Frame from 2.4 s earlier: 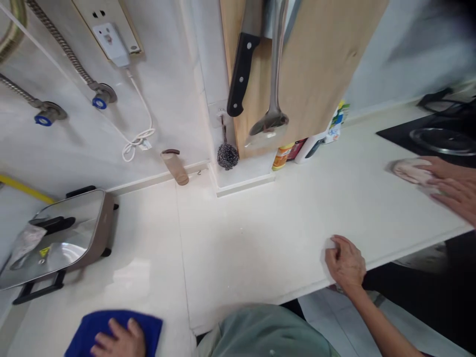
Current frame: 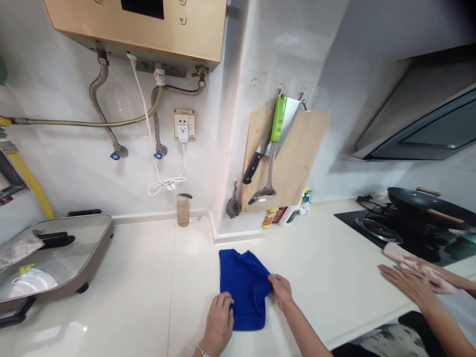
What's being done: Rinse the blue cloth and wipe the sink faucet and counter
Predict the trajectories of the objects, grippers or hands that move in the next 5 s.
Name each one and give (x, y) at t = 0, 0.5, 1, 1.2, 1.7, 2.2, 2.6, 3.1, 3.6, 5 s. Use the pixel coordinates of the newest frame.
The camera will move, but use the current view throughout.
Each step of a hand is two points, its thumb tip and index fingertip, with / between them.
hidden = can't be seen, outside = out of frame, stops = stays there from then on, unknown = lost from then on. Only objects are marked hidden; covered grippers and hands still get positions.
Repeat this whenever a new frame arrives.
blue cloth: (245, 288) (248, 289) (240, 303) (246, 306) (266, 240) (250, 310) (250, 311) (241, 302) (232, 305) (238, 310)
left hand: (226, 311)/(235, 306) (228, 308)/(234, 297) (237, 311)/(237, 307) (237, 284)/(237, 283) (237, 238)/(238, 234) (221, 346)/(231, 343) (221, 347)/(231, 345) (222, 353)/(230, 352) outside/(229, 347) (195, 326)/(197, 316)
right hand: (266, 277)/(268, 283) (272, 288)/(271, 286) (253, 316)/(247, 306) (257, 302)/(249, 293) (296, 258)/(283, 242) outside/(285, 342) (294, 346)/(286, 338) (269, 301)/(260, 291) (248, 276)/(244, 263) (277, 303)/(278, 306)

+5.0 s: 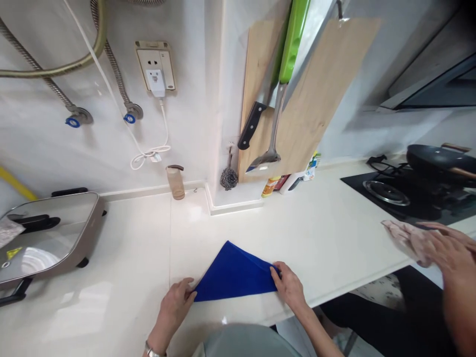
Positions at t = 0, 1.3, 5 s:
blue cloth: (234, 275) (291, 243) (268, 259)
left hand: (192, 292)/(194, 282) (193, 242)/(187, 228) (147, 278)/(139, 269)
right hand: (272, 267)/(272, 268) (275, 237)/(279, 227) (255, 270)/(257, 250)

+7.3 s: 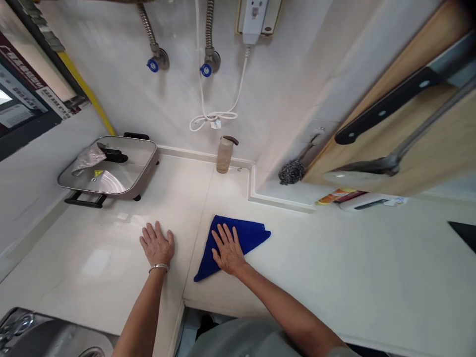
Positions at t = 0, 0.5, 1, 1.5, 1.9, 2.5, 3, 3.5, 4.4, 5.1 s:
blue cloth: (229, 244) (297, 277) (255, 281) (187, 268) (155, 258) (134, 230) (138, 227) (164, 211) (177, 171) (191, 180)
left hand: (168, 232)/(156, 223) (170, 233)/(157, 224) (146, 245)/(141, 234) (124, 261)/(116, 249) (124, 263)/(116, 251) (118, 269)/(104, 254) stops
right hand: (213, 251)/(213, 232) (279, 278)/(275, 258) (240, 291)/(233, 270) (168, 287)/(164, 263) (135, 279)/(128, 258) (114, 250)/(105, 238) (119, 244)/(115, 228) (148, 220)/(145, 207) (164, 173)/(165, 165) (180, 183)/(180, 174)

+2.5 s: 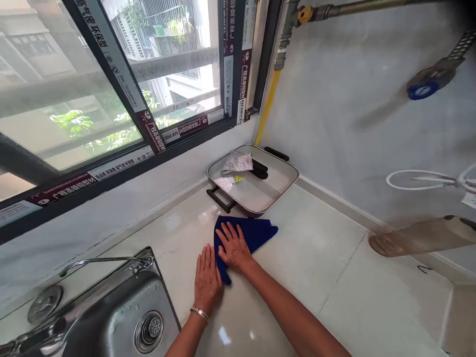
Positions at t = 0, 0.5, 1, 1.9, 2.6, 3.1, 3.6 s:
blue cloth: (241, 241) (247, 241) (277, 242) (305, 201) (323, 225) (319, 286) outside
right hand: (219, 248)/(217, 230) (226, 246)/(228, 228) (256, 240)/(259, 224) (289, 196)/(292, 187) (307, 220)/(310, 208) (299, 281)/(300, 257) outside

